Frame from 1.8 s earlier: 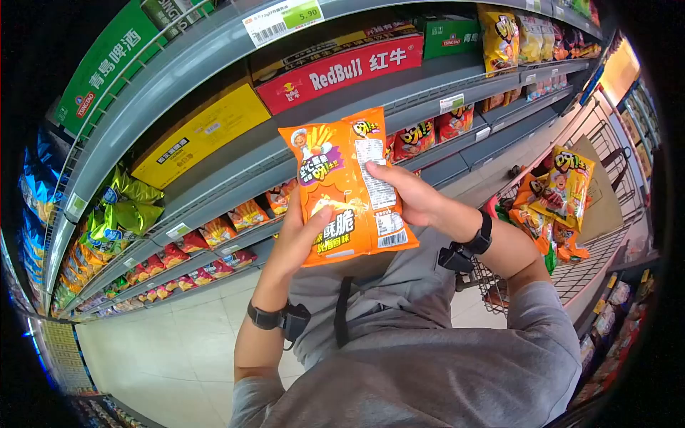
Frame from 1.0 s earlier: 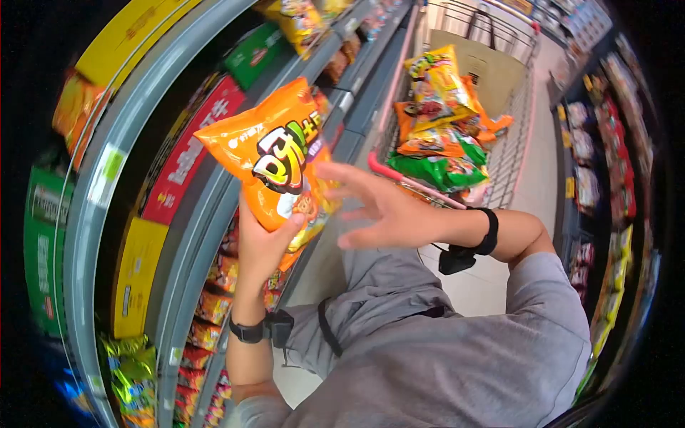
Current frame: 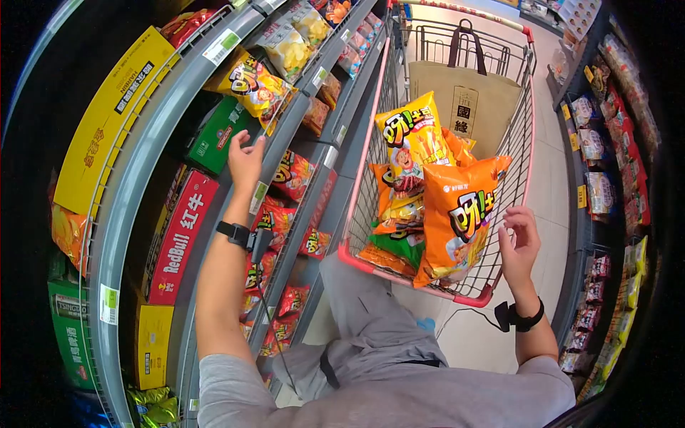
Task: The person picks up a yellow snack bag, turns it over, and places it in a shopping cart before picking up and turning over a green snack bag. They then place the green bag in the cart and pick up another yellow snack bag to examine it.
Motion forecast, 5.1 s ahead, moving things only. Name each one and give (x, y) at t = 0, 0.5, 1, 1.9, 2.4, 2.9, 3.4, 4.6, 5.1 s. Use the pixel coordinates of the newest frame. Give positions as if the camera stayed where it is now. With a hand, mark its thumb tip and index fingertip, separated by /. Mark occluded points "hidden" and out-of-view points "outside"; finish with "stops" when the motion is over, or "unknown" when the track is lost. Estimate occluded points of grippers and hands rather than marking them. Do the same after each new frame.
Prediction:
yellow snack bag: (255, 88) (254, 86) (250, 89) (230, 346) (238, 378) (219, 344) (214, 356) (228, 336) (223, 334)
left hand: (263, 137)/(246, 133) (267, 102)/(246, 108) (244, 103)/(241, 107) (246, 381)/(239, 381) (253, 393)/(226, 377) (214, 349)/(205, 335) (214, 362)/(201, 350) (221, 343)/(216, 332) (229, 353)/(217, 336)
right hand: (501, 231)/(507, 222) (524, 255)/(528, 253) (518, 252)/(521, 250) (258, 351)/(240, 295) (254, 380)/(226, 351) (224, 336)/(210, 315) (225, 358)/(206, 326) (220, 321)/(223, 321) (225, 325)/(225, 321)

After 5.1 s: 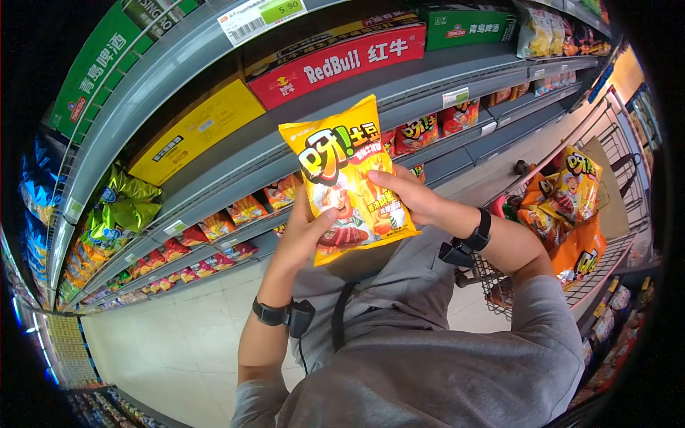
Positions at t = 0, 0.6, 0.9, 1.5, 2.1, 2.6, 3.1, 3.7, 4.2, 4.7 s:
yellow snack bag: (347, 182) (345, 177) (348, 166) (333, 215) (342, 217) (342, 220) (336, 212) (344, 198) (334, 188) (406, 154)
left hand: (336, 208)/(323, 178) (333, 214)/(306, 177) (340, 226)/(318, 187) (328, 241)/(310, 202) (335, 235)/(311, 200) (334, 232)/(317, 203) (309, 198)/(289, 175) (319, 204)/(304, 186) (318, 211)/(297, 179) (399, 206)/(383, 163)
right hand: (370, 173)/(355, 170) (370, 182)/(360, 164) (364, 199)/(370, 151) (367, 223)/(352, 176) (370, 212)/(357, 182) (374, 198)/(365, 190) (359, 215)/(351, 179) (361, 195)/(349, 184) (362, 184)/(347, 165) (446, 235)/(465, 175)

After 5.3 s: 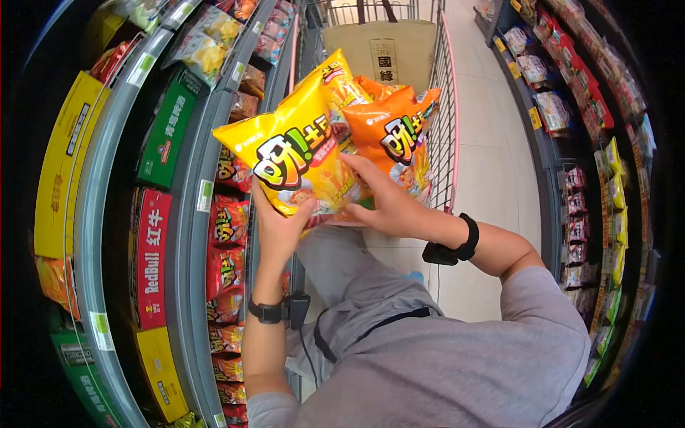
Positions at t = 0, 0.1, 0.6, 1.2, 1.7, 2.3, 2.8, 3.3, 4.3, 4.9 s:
yellow snack bag: (294, 155) (306, 152) (341, 150) (389, 147) (407, 103) stops
green snack bag: (274, 233) (274, 233) (274, 233) (332, 212) (382, 194) (360, 204) (218, 275) (223, 384) (181, 354) (181, 353)
left hand: (314, 204)/(262, 169) (317, 196)/(264, 164) (340, 206)/(320, 169) (370, 201)/(360, 167) (380, 214)/(382, 188) (368, 205)/(371, 199) (224, 243)/(214, 236) (221, 409)/(212, 409) (213, 405)/(185, 393) (203, 377)/(180, 365)
right hand: (352, 204)/(346, 157) (363, 204)/(354, 163) (442, 138)/(443, 113) (393, 165)/(410, 123) (452, 72)/(453, 56) (414, 174)/(412, 172) (403, 185)/(397, 182) (234, 319)/(251, 357) (187, 361)/(170, 332) (207, 372)/(180, 341)

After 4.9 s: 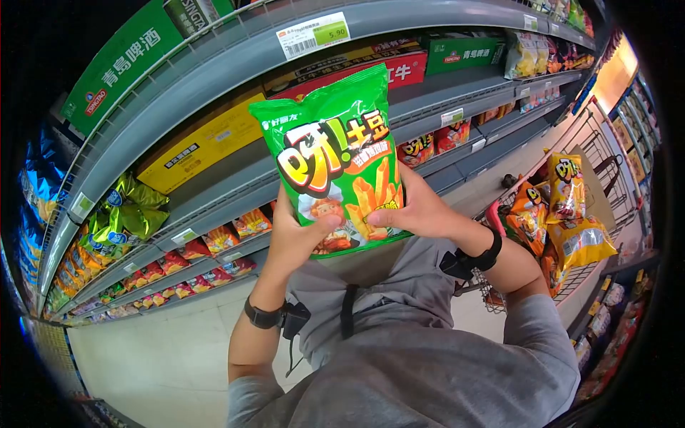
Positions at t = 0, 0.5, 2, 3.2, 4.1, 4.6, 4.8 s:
green snack bag: (334, 166) (312, 203) (222, 275) (285, 223) (296, 216) (288, 206) (301, 198)
left hand: (340, 215)/(312, 171) (290, 208)/(278, 178) (254, 229)/(252, 212) (314, 257)/(286, 203) (319, 251)/(285, 207) (291, 208)/(272, 182) (302, 215)/(287, 182)
right hand: (368, 219)/(366, 161) (362, 256)/(351, 184) (314, 255)/(303, 203) (340, 199)/(338, 160) (360, 178)/(356, 171) (330, 209)/(322, 167) (336, 178)/(324, 166)

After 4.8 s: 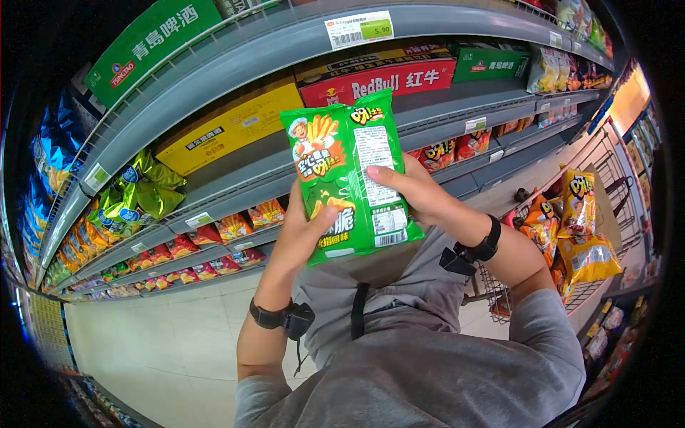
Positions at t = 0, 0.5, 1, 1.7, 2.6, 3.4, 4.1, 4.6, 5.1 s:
green snack bag: (350, 179) (353, 179) (307, 192) (26, 177) (75, 109) (82, 102) stops
small orange snack bag: (541, 226) (541, 226) (541, 226) (541, 226) (541, 226) (541, 226) (540, 224) (561, 223) (417, 202)
left hand: (333, 203)/(318, 171) (331, 192)/(324, 172) (314, 296)/(274, 225) (34, 204)/(24, 191) (61, 130)/(55, 125) (501, 198)/(516, 187) (604, 249)/(596, 297) (478, 268)/(491, 259) (391, 197)/(407, 196)
right hand: (371, 170)/(357, 158) (371, 166)/(359, 157) (334, 254)/(336, 165) (39, 181)/(29, 148) (89, 100)/(93, 91) (529, 264)/(526, 253) (540, 248)/(550, 229) (578, 234)/(580, 231) (454, 267)/(446, 256)

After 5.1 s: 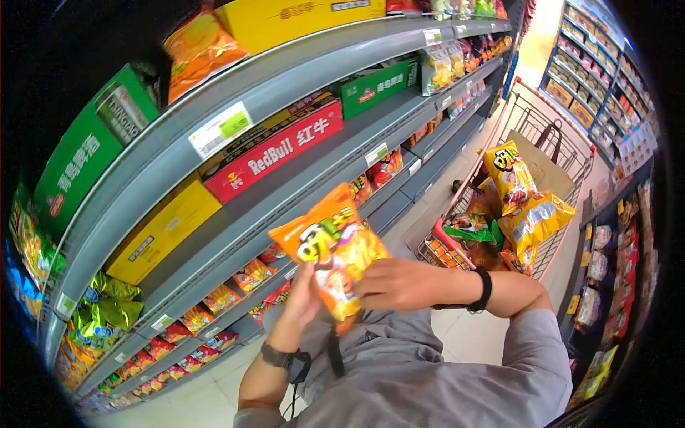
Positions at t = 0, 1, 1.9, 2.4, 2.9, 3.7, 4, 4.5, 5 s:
small orange snack bag: (334, 255) (313, 225) (300, 226) (296, 239) (291, 240) (301, 245) (302, 259) (304, 246) (269, 263)
left hand: (306, 261)/(325, 252) (295, 221)/(277, 206) (275, 234)/(264, 222) (304, 261)/(268, 239) (289, 252)/(260, 232) (286, 243)/(265, 225) (277, 253)/(266, 238) (275, 236)/(273, 225) (248, 254)/(242, 241)
right hand: (380, 305)/(367, 300) (326, 211)/(311, 203) (320, 233)/(309, 217) (327, 246)/(308, 224) (328, 250)/(307, 213) (317, 224)/(304, 221) (313, 230)/(300, 240) (316, 217)/(302, 229) (283, 240)/(274, 243)

